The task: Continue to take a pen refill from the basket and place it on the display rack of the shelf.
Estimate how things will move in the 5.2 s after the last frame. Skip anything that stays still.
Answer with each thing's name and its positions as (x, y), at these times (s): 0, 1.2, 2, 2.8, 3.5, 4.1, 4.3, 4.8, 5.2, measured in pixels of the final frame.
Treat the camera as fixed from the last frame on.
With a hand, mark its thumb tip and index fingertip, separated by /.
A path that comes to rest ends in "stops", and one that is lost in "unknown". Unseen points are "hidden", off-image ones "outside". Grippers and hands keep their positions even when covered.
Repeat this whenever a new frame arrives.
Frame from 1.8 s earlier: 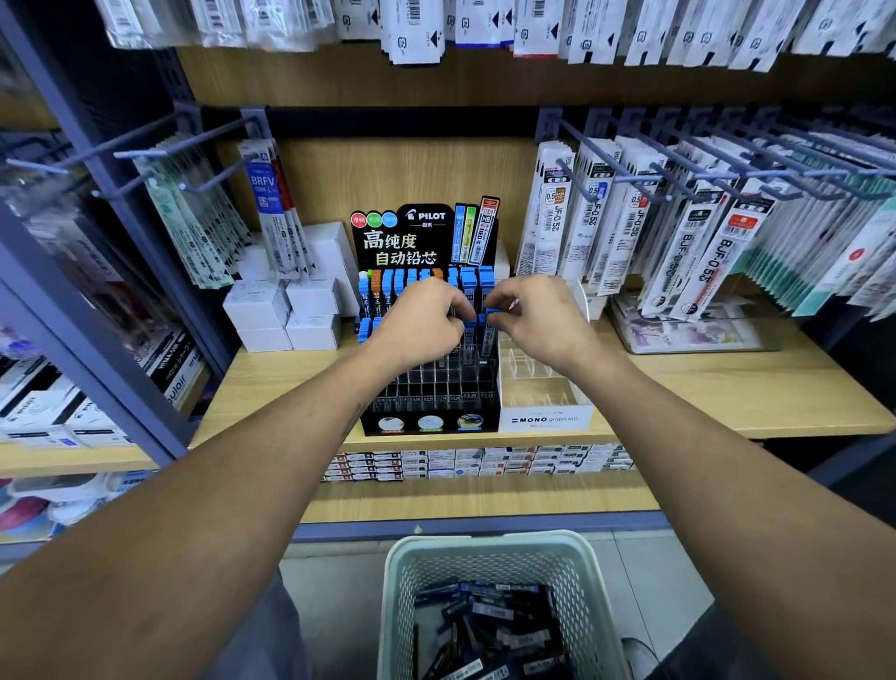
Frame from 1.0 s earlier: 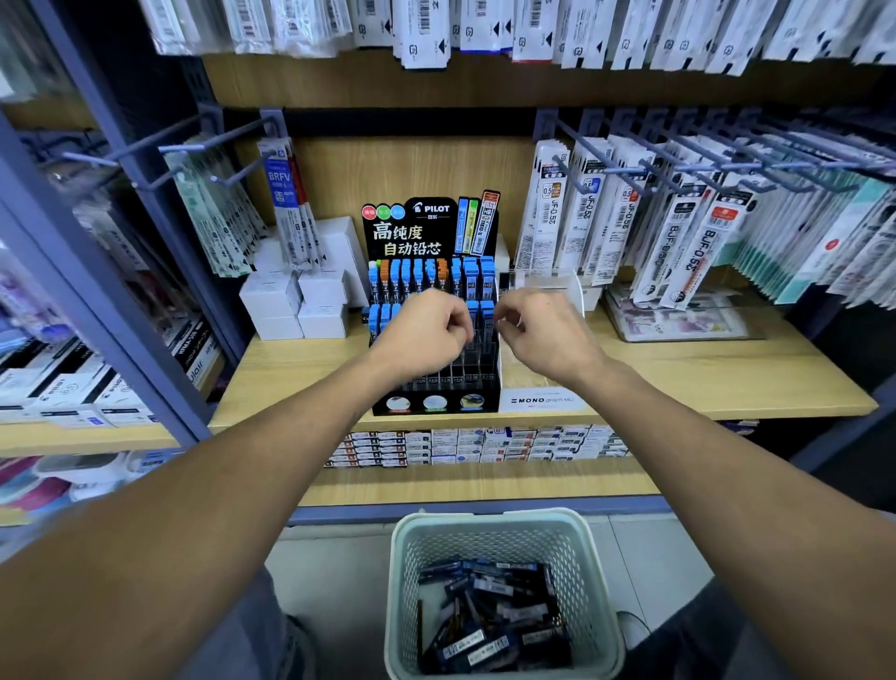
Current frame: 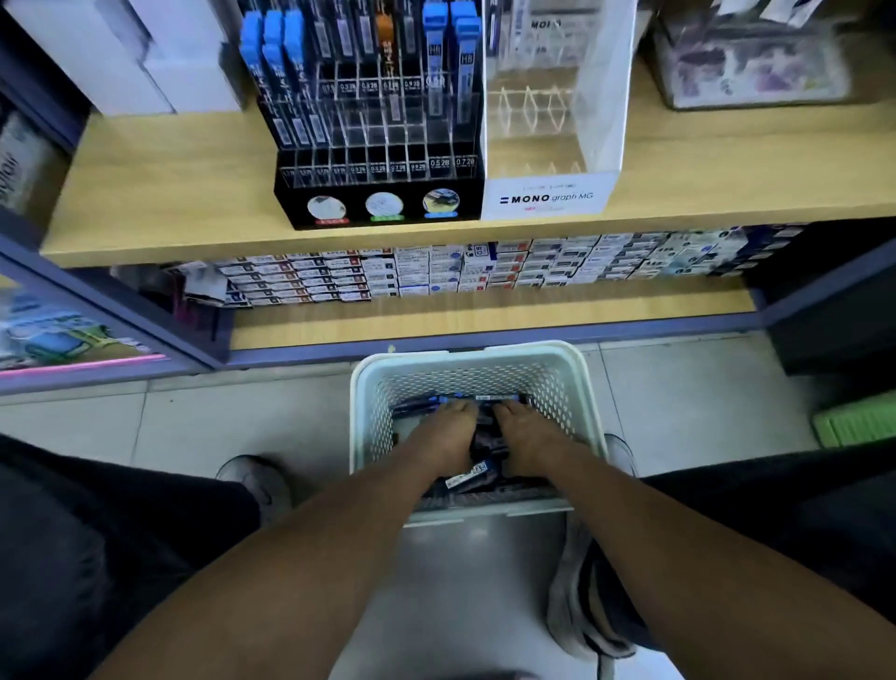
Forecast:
bunch of refill cases: hidden hidden (474, 401) (421, 103) (403, 13) outside outside outside outside
white translucent refill case: hidden hidden hidden (542, 73) outside outside outside outside outside
left hand: (476, 460)/(471, 414) (492, 471)/(479, 439) (473, 428)/(473, 420) (475, 132)/(470, 120) outside outside outside outside outside
right hand: (500, 470)/(501, 410) (500, 457)/(493, 426) (484, 421)/(478, 397) (517, 131)/(509, 63) outside outside outside outside outside

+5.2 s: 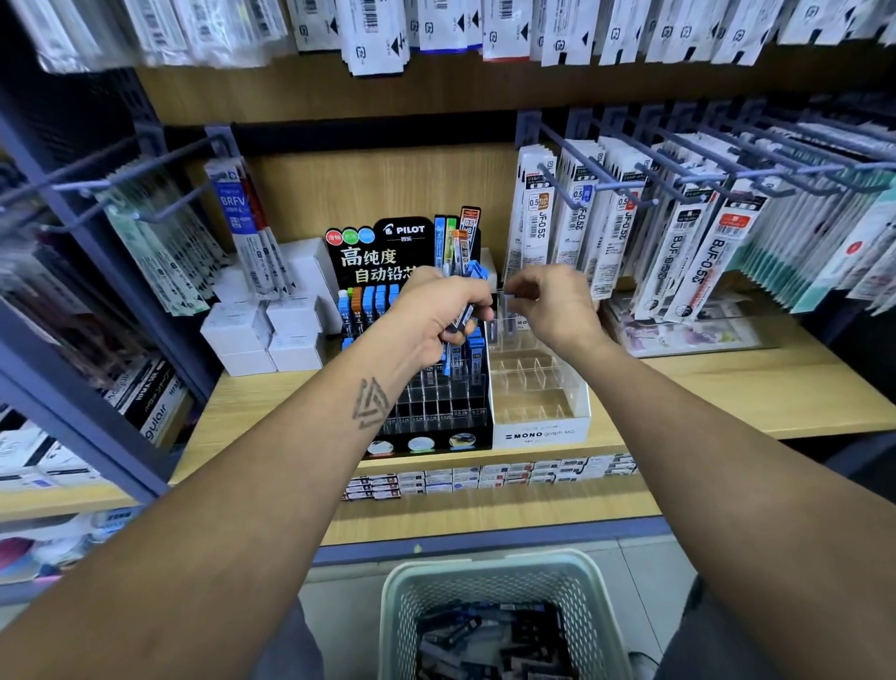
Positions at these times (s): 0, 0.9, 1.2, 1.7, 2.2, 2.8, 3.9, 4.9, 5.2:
bunch of refill cases: (463, 311) (461, 355) (457, 359) (386, 327) (343, 328) (362, 330) (403, 331) (409, 355) (398, 358)
orange-capped refill case: hidden (466, 296) (478, 309) (454, 318) (455, 297) (455, 342) (480, 389) (475, 395) (474, 396)
blue-capped refill case: hidden hidden hidden hidden hidden (363, 321) (408, 329) (422, 347) (439, 332)
left hand: (481, 307)/(472, 299) (493, 350)/(485, 342) (498, 355)/(490, 344) (414, 323)/(405, 324) (385, 319)/(364, 317) (394, 283)/(386, 318) (436, 294)/(413, 312) (448, 300)/(441, 341) (442, 314)/(440, 344)
right hand: (513, 303)/(506, 288) (477, 284)/(473, 274) (493, 295)/(489, 283) (475, 298)/(475, 279) (470, 269)/(462, 258) (463, 313)/(456, 309) (484, 376)/(478, 370) (439, 327)/(443, 319) (459, 319)/(463, 301)

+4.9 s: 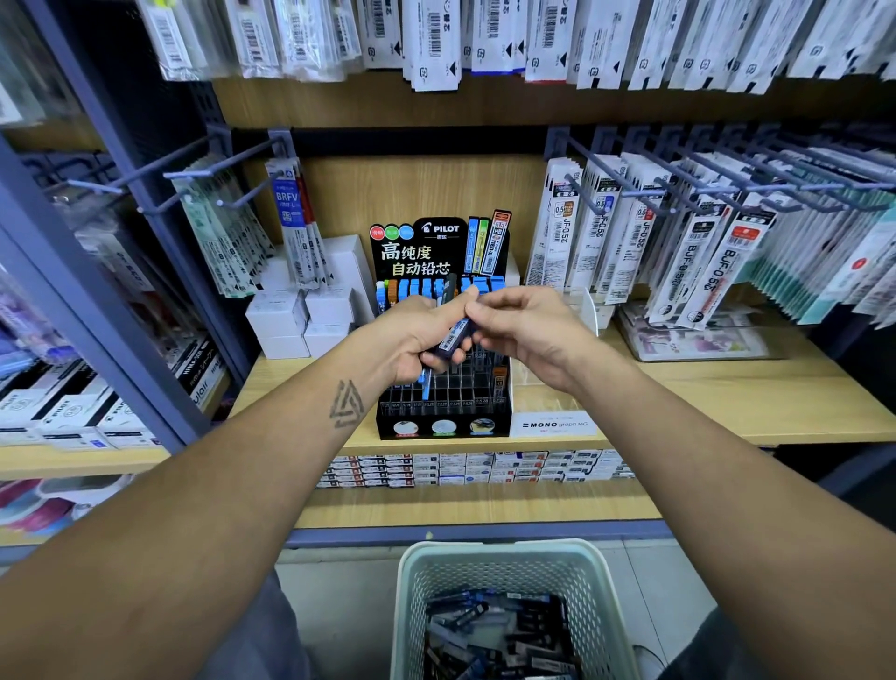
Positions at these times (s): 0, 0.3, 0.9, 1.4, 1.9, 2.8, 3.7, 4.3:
bunch of refill cases: (441, 341) (431, 344) (413, 324) (417, 317) (422, 321) (430, 336) (427, 329) (344, 320)
blue-capped refill case: (456, 331) (473, 318) (488, 334) (482, 330) (481, 331) (480, 346) hidden hidden
blue-capped refill case: hidden hidden hidden hidden hidden hidden (475, 312) (422, 319)
left hand: (479, 293)/(471, 330) (473, 305)/(468, 333) (442, 296)/(429, 315) (449, 289)/(434, 310) (458, 292)/(441, 315) (462, 312)/(463, 324) (466, 318)/(458, 322) (370, 302)/(379, 314)
right hand: (471, 315)/(474, 309) (489, 310)/(493, 294) (504, 316)/(506, 309) (491, 309)/(487, 302) (489, 308)/(485, 303) (491, 294)/(486, 294) (493, 299)/(492, 290) (432, 295)/(424, 286)

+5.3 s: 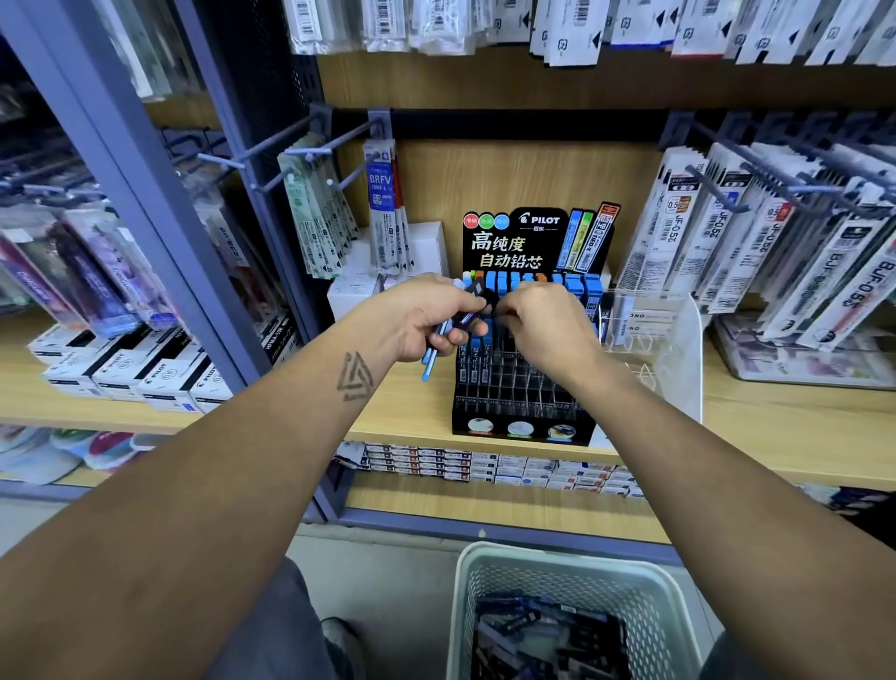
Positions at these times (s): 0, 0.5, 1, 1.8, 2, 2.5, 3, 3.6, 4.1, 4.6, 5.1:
bunch of refill cases: (445, 325) (453, 324) (486, 323) (565, 313) (551, 309) (555, 315) (569, 334) (557, 333) (542, 327) (539, 327) (540, 352)
black refill case: hidden hidden (546, 304) (629, 296) (612, 306) (605, 304) hidden hidden hidden hidden hidden
black refill case: hidden hidden hidden (589, 268) (581, 267) (584, 273) (601, 308) (613, 302) (618, 297) (606, 308) hidden
pale blue refill case: hidden hidden hidden hidden (559, 280) (564, 284) (584, 307) (575, 302) (552, 314) (552, 296) (568, 319)
left hand: (479, 306)/(480, 311) (497, 309)/(498, 314) (525, 303)/(522, 304) (598, 294)/(603, 304) (588, 293)/(593, 302) (594, 297)/(592, 311) (603, 314)/(620, 325) (595, 323)/(596, 320) (580, 308)/(582, 315) (578, 307)/(581, 315) (590, 302)/(605, 319)
right hand: (509, 311)/(503, 314) (525, 298)/(522, 288) (572, 308)/(573, 296) (649, 287)/(645, 276) (622, 290)/(615, 280) (618, 298)/(607, 295) (619, 296)/(618, 282) (627, 293)/(626, 278) (627, 279)/(624, 268) (614, 297)/(598, 299) (589, 286)/(581, 286)

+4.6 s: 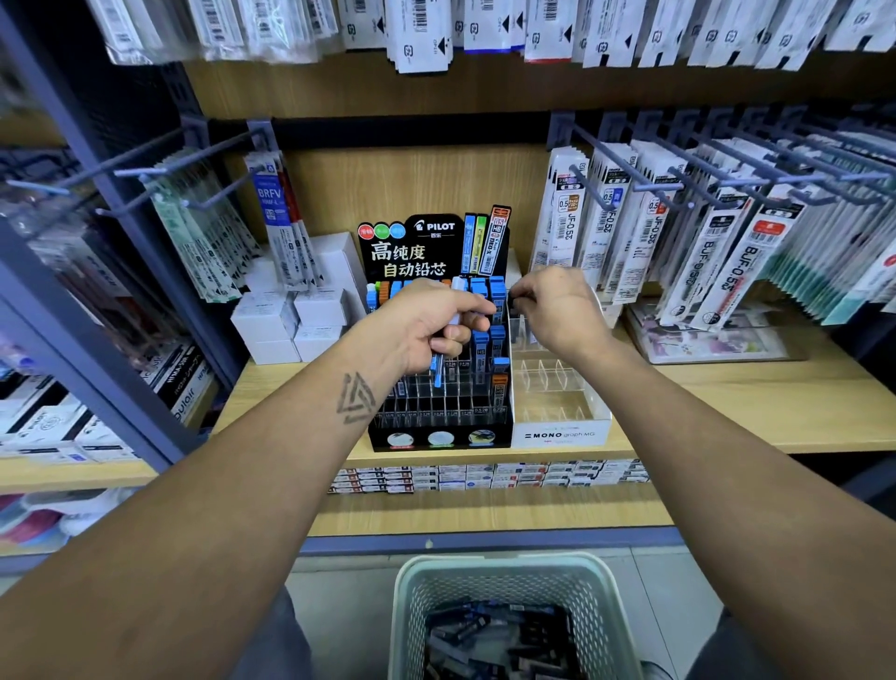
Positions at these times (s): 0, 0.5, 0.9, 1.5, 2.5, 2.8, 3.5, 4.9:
bunch of refill cases: (447, 334) (446, 360) (432, 361) (446, 355) (448, 359) (446, 360) (444, 359) (381, 290)
pale blue refill case: (456, 301) (470, 324) (468, 317) (506, 302) (534, 309) (537, 299) (533, 318) hidden
left hand: (482, 311)/(487, 318) (489, 306)/(506, 322) (469, 299)/(493, 329) (503, 301)/(503, 304) (494, 295)/(499, 298) (493, 297)/(499, 300) (491, 300)/(497, 302) (375, 275)/(375, 287)
right hand: (520, 297)/(507, 300) (485, 290)/(477, 290) (488, 305)/(485, 290) (515, 325)/(517, 300) (540, 296)/(533, 277) (541, 287)/(536, 274) (540, 308)/(533, 289) (424, 297)/(422, 285)

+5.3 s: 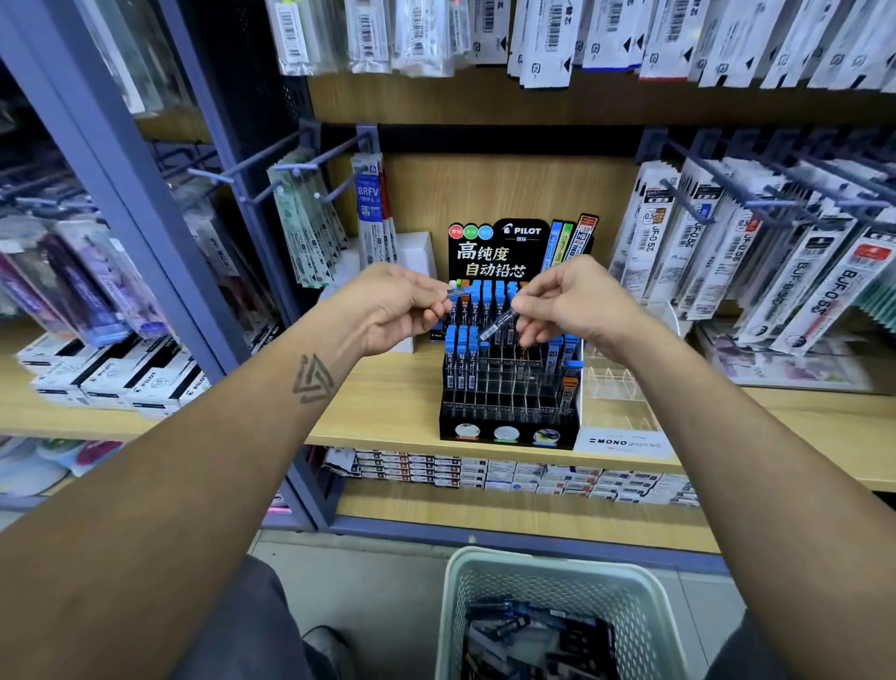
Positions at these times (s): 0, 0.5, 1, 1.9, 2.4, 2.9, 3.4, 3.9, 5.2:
blue-capped refill case: (454, 293) (456, 285) (455, 284) (486, 304) (491, 334) (487, 332) (487, 335) hidden hidden
left hand: (439, 301)/(449, 300) (441, 284)/(448, 293) (434, 300)/(444, 297) (458, 323)/(468, 311) (444, 315)/(467, 315) (457, 322)/(478, 323) (446, 316)/(472, 318) (526, 582)/(534, 599) outside
right hand: (518, 313)/(518, 316) (500, 312)/(500, 320) (489, 319)/(493, 315) (512, 297)/(515, 282) (501, 312)/(494, 303) (494, 316)/(493, 311) (504, 322)/(487, 318) (578, 611)/(561, 611) outside

